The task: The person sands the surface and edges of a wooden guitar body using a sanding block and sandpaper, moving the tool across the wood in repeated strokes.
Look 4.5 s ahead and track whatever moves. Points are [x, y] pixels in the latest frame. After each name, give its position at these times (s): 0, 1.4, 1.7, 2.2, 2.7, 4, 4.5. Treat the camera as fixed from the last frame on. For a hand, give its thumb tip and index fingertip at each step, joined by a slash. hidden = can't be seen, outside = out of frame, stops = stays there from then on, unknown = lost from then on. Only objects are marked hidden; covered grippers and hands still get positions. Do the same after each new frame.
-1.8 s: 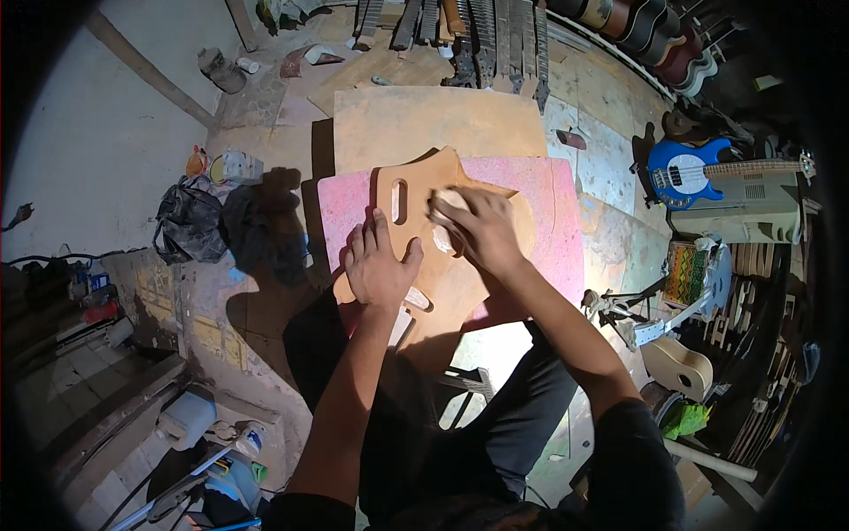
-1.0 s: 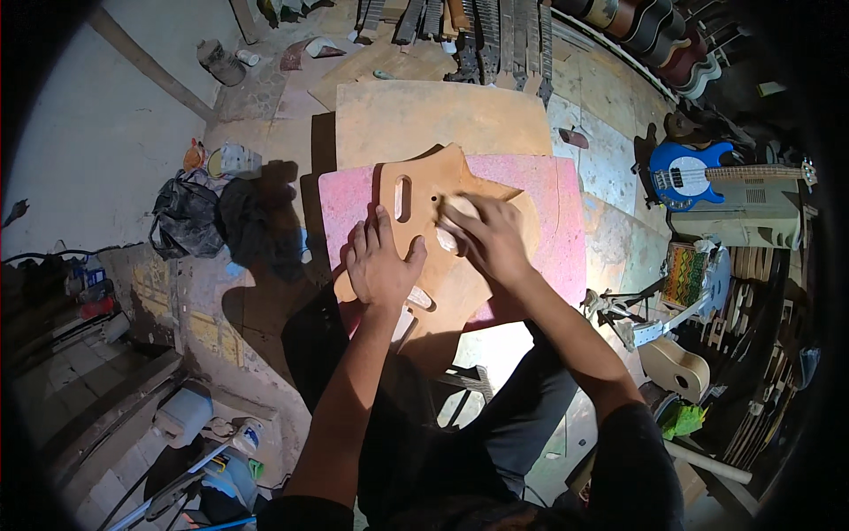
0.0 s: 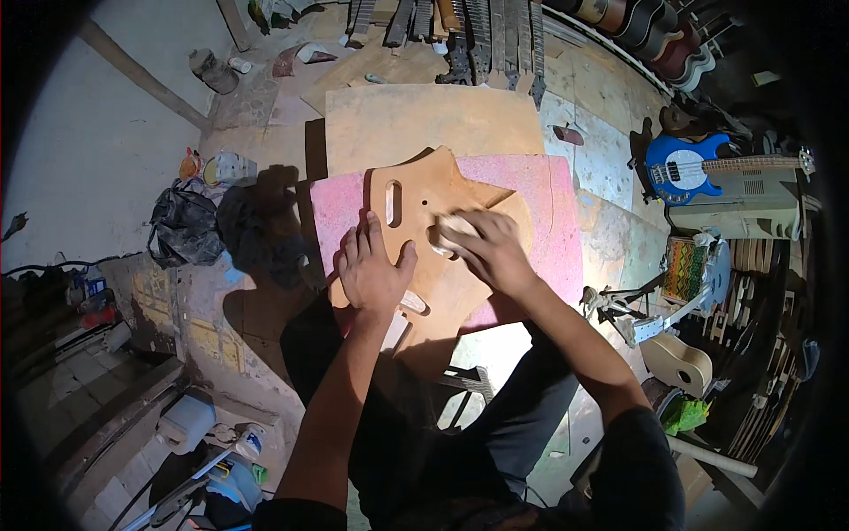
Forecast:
sanding block with sandpaper: [460, 231] [471, 224] [480, 246] [467, 226] [431, 204] [432, 208] [466, 233]
right hand: [460, 253]/[446, 232] [464, 246]/[453, 224] [472, 261]/[463, 240] [466, 252]/[455, 230] [440, 237]/[426, 212] [434, 230]/[421, 208] [465, 256]/[452, 233]

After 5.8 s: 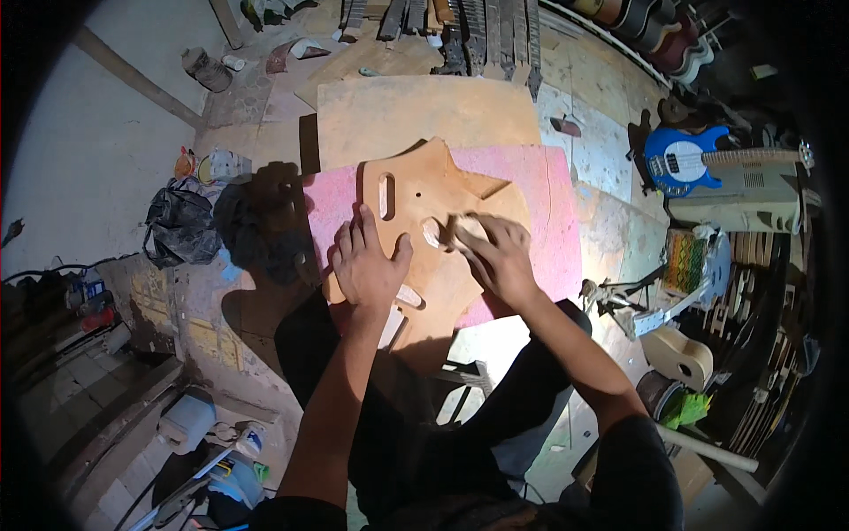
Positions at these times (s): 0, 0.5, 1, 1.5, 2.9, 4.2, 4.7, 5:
sanding block with sandpaper: [472, 232] [549, 245] [537, 257] [538, 258] [541, 222] [496, 273] [505, 226] [498, 276]
left hand: [402, 236]/[362, 206] [406, 236]/[374, 201] [471, 267]/[455, 216] [475, 262]/[456, 210] [419, 250]/[374, 235] [439, 241]/[416, 191] stops
right hand: [469, 254]/[457, 230] [540, 263]/[548, 241] [533, 270]/[547, 251] [533, 268]/[547, 250] [554, 212]/[545, 197] [489, 292]/[490, 268] [495, 249]/[497, 221] [490, 296]/[490, 274]

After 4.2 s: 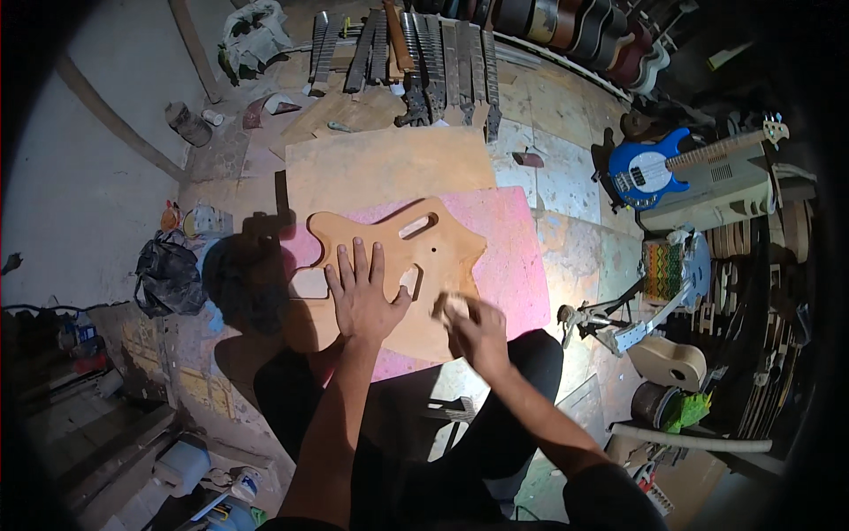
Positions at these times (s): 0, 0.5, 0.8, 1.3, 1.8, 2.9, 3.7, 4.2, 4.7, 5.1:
sanding block with sandpaper: [455, 311] [458, 266] [457, 313] [456, 296] [460, 249] [453, 303] [451, 274] [439, 287] [487, 233] [493, 227]
right hand: [451, 330]/[448, 307] [452, 288]/[450, 263] [452, 333]/[449, 312] [454, 317]/[447, 293] [454, 274]/[454, 251] [445, 321]/[445, 296] [439, 296]/[446, 269] [431, 309]/[431, 284] [473, 253]/[482, 233] [474, 245]/[483, 224]

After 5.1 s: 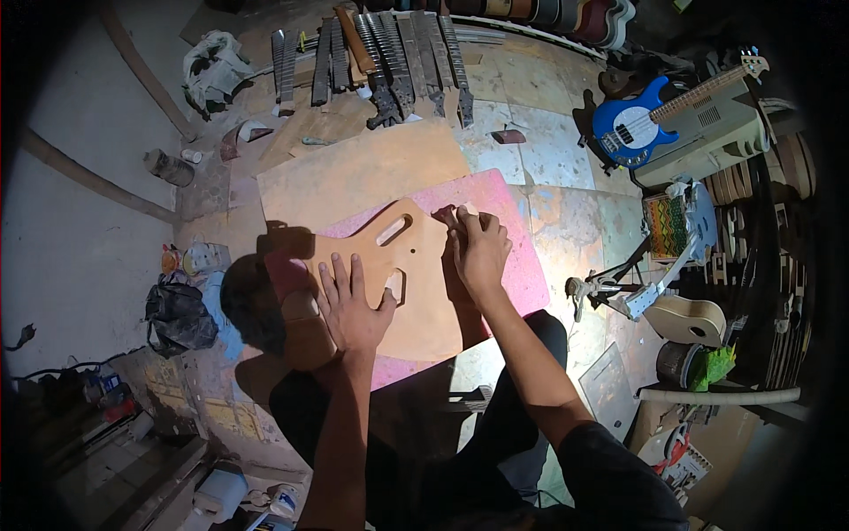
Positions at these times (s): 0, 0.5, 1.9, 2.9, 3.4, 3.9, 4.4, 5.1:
sanding block with sandpaper: [468, 218] [439, 257] [426, 198] [424, 277] [427, 284] [432, 265] [417, 236] [421, 334]
right hand: [453, 240]/[458, 216] [436, 270]/[441, 248] [422, 216]/[420, 197] [417, 300]/[411, 276] [423, 307]/[416, 283] [426, 284]/[423, 263] [413, 260]/[409, 236] [422, 357]/[410, 338]

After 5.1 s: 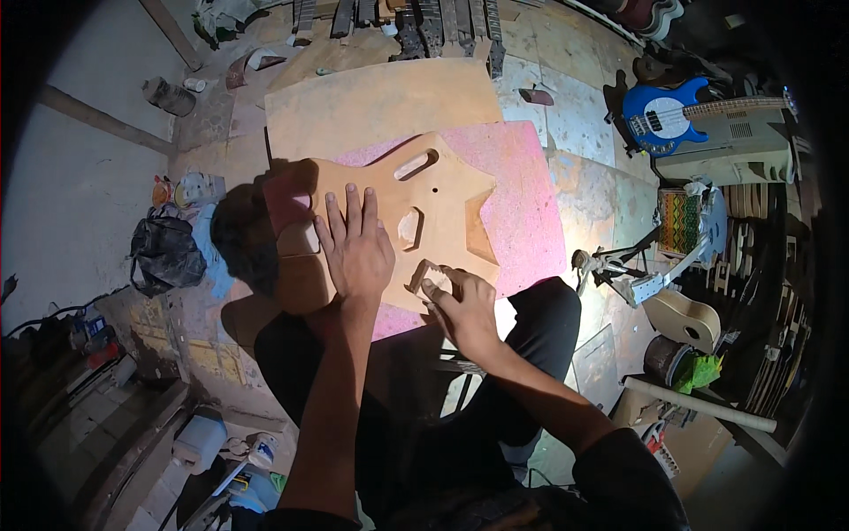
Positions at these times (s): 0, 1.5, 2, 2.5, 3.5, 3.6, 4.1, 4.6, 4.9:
unfinished wooden guitar body: [395, 230] [395, 230] [395, 230] [395, 230] [395, 230] [395, 230] [395, 230] [401, 220] [384, 214]
sanding block with sandpaper: [436, 283] [533, 295] [522, 285] [511, 278] [506, 273] [502, 272] [508, 265] [500, 272] [459, 307]
left hand: [376, 223]/[368, 190] [489, 297]/[499, 261] [487, 313]/[482, 266] [342, 267]/[288, 252] [419, 283]/[380, 249] [429, 288]/[394, 250] [447, 304]/[427, 261] [306, 264]/[283, 265] [325, 218]/[293, 201]
right hand: [433, 308]/[424, 285] [528, 304]/[543, 288] [518, 294]/[530, 278] [509, 286]/[518, 271] [505, 281]/[513, 266] [501, 282]/[509, 267] [508, 271]/[511, 258] [504, 265]/[500, 256] [458, 303]/[455, 289]

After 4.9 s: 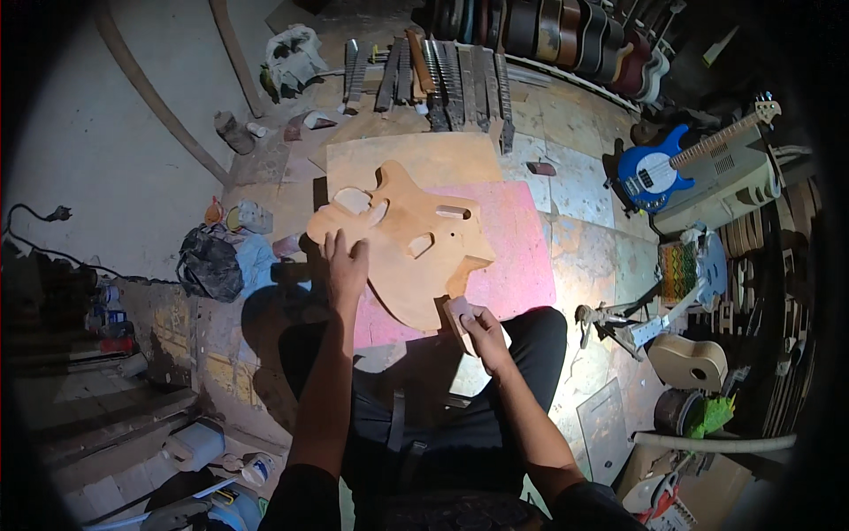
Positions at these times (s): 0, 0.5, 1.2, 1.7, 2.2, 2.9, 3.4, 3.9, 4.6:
sanding block with sandpaper: [463, 323] [458, 307] [451, 291] [461, 312] [451, 291] [504, 306] [489, 325] [485, 321] [475, 337]
right hand: [462, 317]/[461, 308] [453, 323]/[448, 304] [451, 309]/[440, 289] [457, 326]/[447, 306] [453, 313]/[442, 291] [500, 311]/[513, 296] [503, 310]/[477, 309] [502, 307]/[475, 300] [503, 312]/[479, 307]

